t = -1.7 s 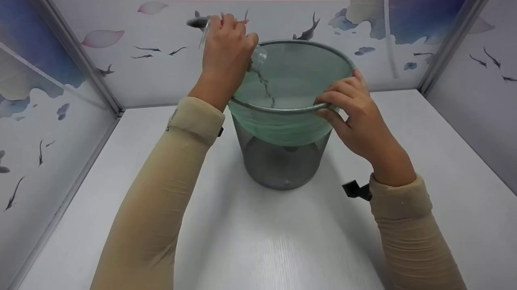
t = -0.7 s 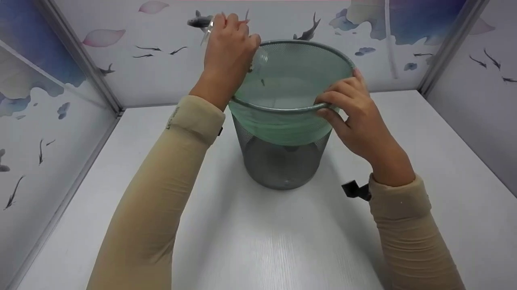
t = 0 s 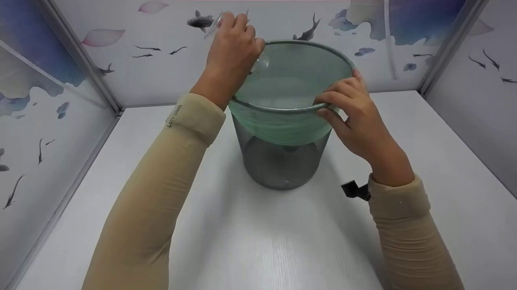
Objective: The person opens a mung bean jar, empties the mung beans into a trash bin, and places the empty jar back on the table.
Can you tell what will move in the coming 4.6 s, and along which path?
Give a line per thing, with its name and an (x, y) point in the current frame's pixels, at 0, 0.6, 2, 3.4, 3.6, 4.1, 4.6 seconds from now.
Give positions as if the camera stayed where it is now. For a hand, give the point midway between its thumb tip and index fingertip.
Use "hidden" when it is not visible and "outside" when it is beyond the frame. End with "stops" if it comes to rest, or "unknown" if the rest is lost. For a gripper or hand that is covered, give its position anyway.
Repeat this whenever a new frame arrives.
clear empty plastic jar: (240, 44) (239, 44) (242, 45) (227, 97) (229, 118) (281, 165) (317, 171)
left hand: (245, 48) (244, 49) (248, 47) (243, 98) (252, 119) (291, 168) (326, 175)
right hand: (318, 110) (318, 110) (317, 110) (310, 102) stops

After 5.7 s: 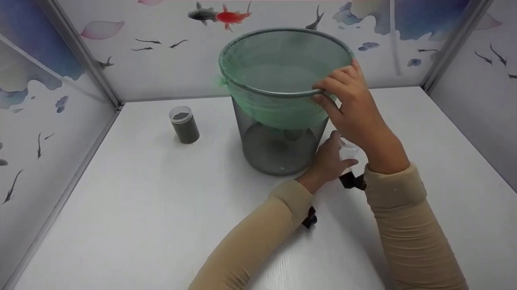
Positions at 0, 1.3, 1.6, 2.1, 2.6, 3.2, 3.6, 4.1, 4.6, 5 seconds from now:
lidded jar of mung beans: (184, 126) (184, 126) (184, 126) (184, 126) (184, 126) (184, 126) (187, 123) (188, 123) (197, 130) (212, 143)
left hand: (355, 146) (348, 140) (342, 154) (308, 172) (241, 140) (183, 124) (189, 119) (191, 120) (201, 128) (213, 142)

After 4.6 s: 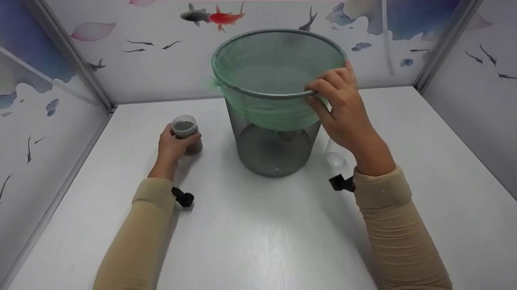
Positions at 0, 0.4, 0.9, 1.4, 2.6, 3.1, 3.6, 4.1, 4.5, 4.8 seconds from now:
lidded jar of mung beans: (187, 135) (201, 148) (228, 169) (258, 184) (274, 190) (274, 190) (276, 190) stops
left hand: (195, 130) (207, 144) (235, 165) (268, 182) (287, 188) stops
right hand: (308, 97) (308, 96) (308, 96) (308, 96) (306, 89) (325, 122) (298, 169) (276, 180) stops

